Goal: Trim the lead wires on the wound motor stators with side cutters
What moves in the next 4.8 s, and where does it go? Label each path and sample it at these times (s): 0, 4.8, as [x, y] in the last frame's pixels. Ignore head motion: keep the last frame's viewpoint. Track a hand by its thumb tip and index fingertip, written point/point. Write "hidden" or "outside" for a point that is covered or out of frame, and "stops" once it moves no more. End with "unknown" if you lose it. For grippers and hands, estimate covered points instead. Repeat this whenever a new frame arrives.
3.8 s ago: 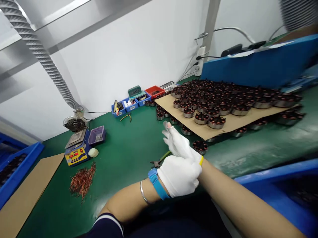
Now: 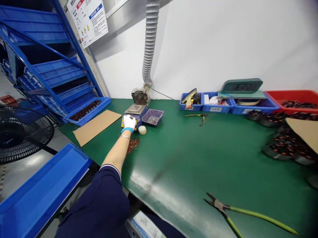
left hand: [135, 116]/[132, 116] [151, 127]/[146, 120]

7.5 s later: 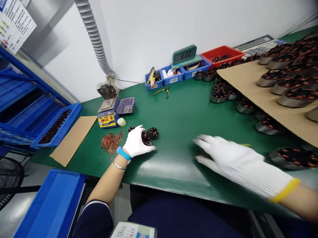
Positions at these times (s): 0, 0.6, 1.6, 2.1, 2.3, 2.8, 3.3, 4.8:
copper-wound motor stator: [154, 133] [150, 139] [160, 142] [164, 137] [174, 128] [171, 138] [176, 142] [170, 147]
copper-wound motor stator: [146, 138] [143, 142] [143, 146] [147, 148] [146, 149] [144, 140] [143, 132] [143, 132]
left hand: [152, 147]/[147, 130] [146, 145]/[143, 126] [147, 152]/[146, 140] [150, 154]/[148, 144] [149, 154]/[146, 146] [161, 152]/[153, 138] [179, 155]/[160, 129] [174, 152]/[173, 145]

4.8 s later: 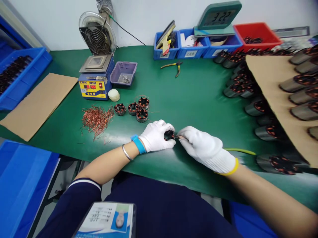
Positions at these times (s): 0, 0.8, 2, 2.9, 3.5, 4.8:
copper-wound motor stator: [169, 136] [170, 136] [172, 142] [182, 151] [181, 155] [176, 153]
left hand: [173, 141]/[172, 134] [172, 140]/[174, 136] [175, 126]/[177, 140] [179, 138]/[182, 148] [187, 178]/[183, 142] [185, 172]/[183, 139]
right hand: [180, 136]/[178, 138] [180, 144]/[174, 138] [180, 144]/[185, 151] [191, 155]/[199, 165] [194, 158]/[199, 168] [189, 155]/[193, 166]

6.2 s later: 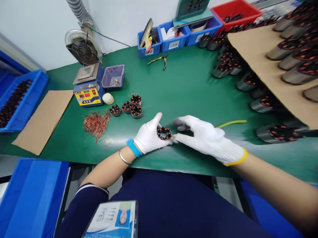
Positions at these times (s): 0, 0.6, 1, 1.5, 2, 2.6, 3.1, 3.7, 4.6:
copper-wound motor stator: [164, 134] [160, 129] [160, 130] [162, 132] [161, 132] [161, 132] [163, 126] [166, 129] [159, 135]
left hand: [170, 143]/[160, 113] [167, 136]/[155, 108] [166, 138]/[157, 108] [165, 140]/[157, 108] [164, 140]/[158, 108] [163, 138]/[158, 110] [165, 149]/[165, 127] [162, 132]/[168, 129] [159, 125]/[159, 123]
right hand: [176, 132]/[174, 126] [171, 121]/[170, 123] [162, 116]/[158, 107] [182, 119]/[181, 111] [172, 133]/[168, 125] [171, 129]/[169, 130] [177, 128]/[174, 130] [177, 125]/[176, 128] [171, 129]/[170, 129]

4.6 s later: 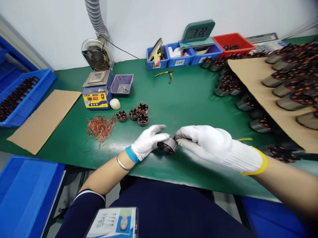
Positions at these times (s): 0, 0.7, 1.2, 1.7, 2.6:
left hand: [170, 135]/[168, 133] [171, 151]/[164, 145] [174, 151]/[165, 139] [172, 155]/[162, 119] [167, 156]/[166, 121]
right hand: [179, 139]/[177, 140] [177, 157]/[183, 144] [181, 131]/[179, 134] [173, 127]/[175, 129] [178, 146]/[173, 137]

